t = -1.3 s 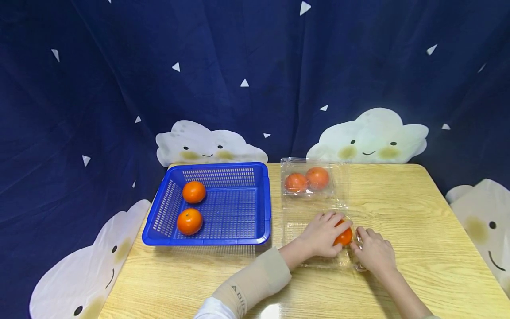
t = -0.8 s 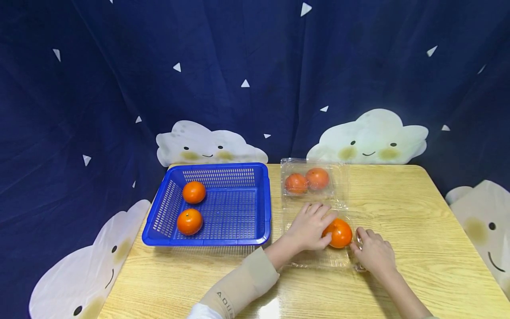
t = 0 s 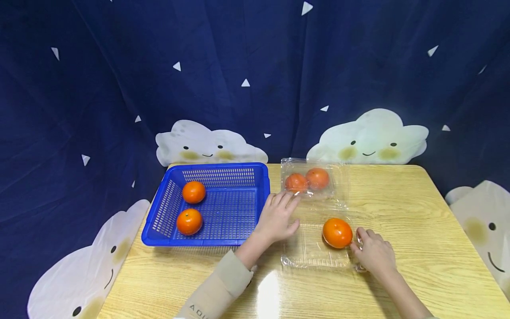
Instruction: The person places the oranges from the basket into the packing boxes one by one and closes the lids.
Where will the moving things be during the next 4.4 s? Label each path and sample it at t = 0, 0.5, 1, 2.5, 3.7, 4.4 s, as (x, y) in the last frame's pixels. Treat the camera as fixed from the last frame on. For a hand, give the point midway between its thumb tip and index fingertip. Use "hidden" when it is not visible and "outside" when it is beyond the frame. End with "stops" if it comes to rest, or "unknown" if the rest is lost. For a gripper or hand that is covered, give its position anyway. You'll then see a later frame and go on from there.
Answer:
left hand: (301, 207) (284, 203) (267, 198) (211, 198) (198, 213) (198, 215)

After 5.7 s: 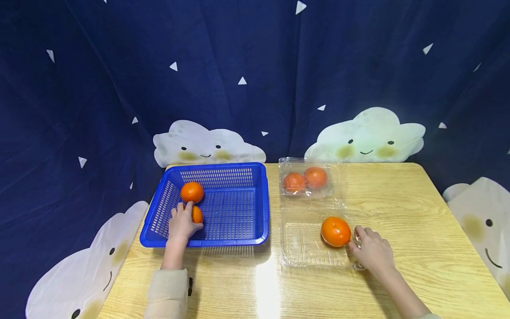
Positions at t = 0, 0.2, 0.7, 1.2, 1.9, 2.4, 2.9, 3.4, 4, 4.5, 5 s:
orange: (190, 217) (192, 215) (202, 209) (215, 203) (232, 198) (245, 197) (260, 199) (275, 203) (290, 212) (302, 224) (310, 235)
left hand: (200, 213) (202, 212) (211, 206) (224, 201) (239, 197) (252, 195) (266, 198) (281, 203) (297, 212) (310, 226) (319, 237)

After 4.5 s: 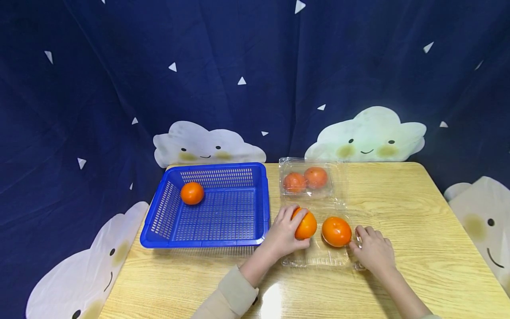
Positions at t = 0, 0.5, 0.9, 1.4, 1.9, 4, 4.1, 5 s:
orange: (303, 224) (311, 235) (315, 242) (317, 246) stops
left hand: (310, 226) (319, 237) (323, 243) (325, 247) (325, 248) (282, 209) (277, 207) (231, 194)

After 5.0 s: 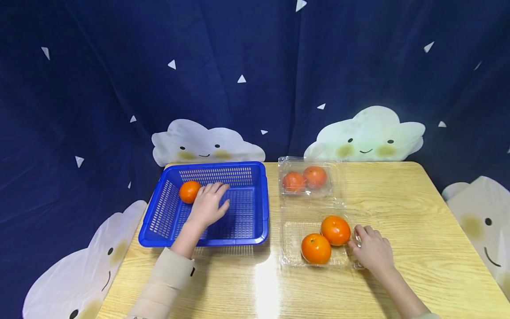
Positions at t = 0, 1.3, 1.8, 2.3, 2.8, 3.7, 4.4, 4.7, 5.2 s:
orange: (190, 192) (191, 192) (191, 192) (191, 192) (191, 192) (192, 192) (193, 193) (197, 191) (207, 187)
left hand: (231, 193) (200, 188) (199, 189) (200, 188) (200, 188) (200, 190) (201, 191) (205, 189) (216, 187)

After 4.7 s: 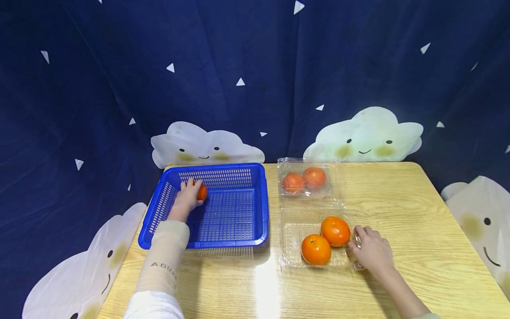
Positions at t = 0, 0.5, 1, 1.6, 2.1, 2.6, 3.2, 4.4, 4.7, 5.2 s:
orange: (197, 192) (207, 189) (217, 187) (234, 185) (246, 185) (260, 189) (276, 198) (296, 220) (297, 224) (297, 226)
left hand: (205, 191) (215, 188) (226, 188) (242, 186) (253, 186) (267, 191) (283, 200) (303, 223) (305, 228) (305, 230)

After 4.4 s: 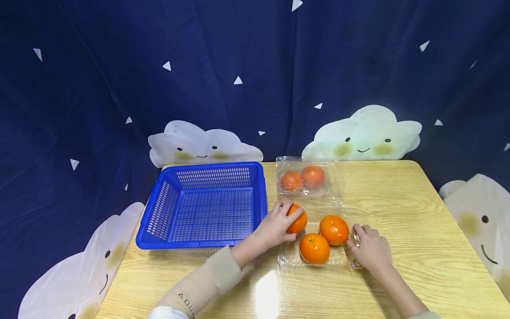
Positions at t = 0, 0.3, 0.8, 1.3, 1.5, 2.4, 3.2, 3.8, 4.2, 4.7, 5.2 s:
left hand: (302, 223) (304, 227) (304, 229) (304, 230) (304, 230) (304, 232) (305, 216) (283, 180) (277, 170) stops

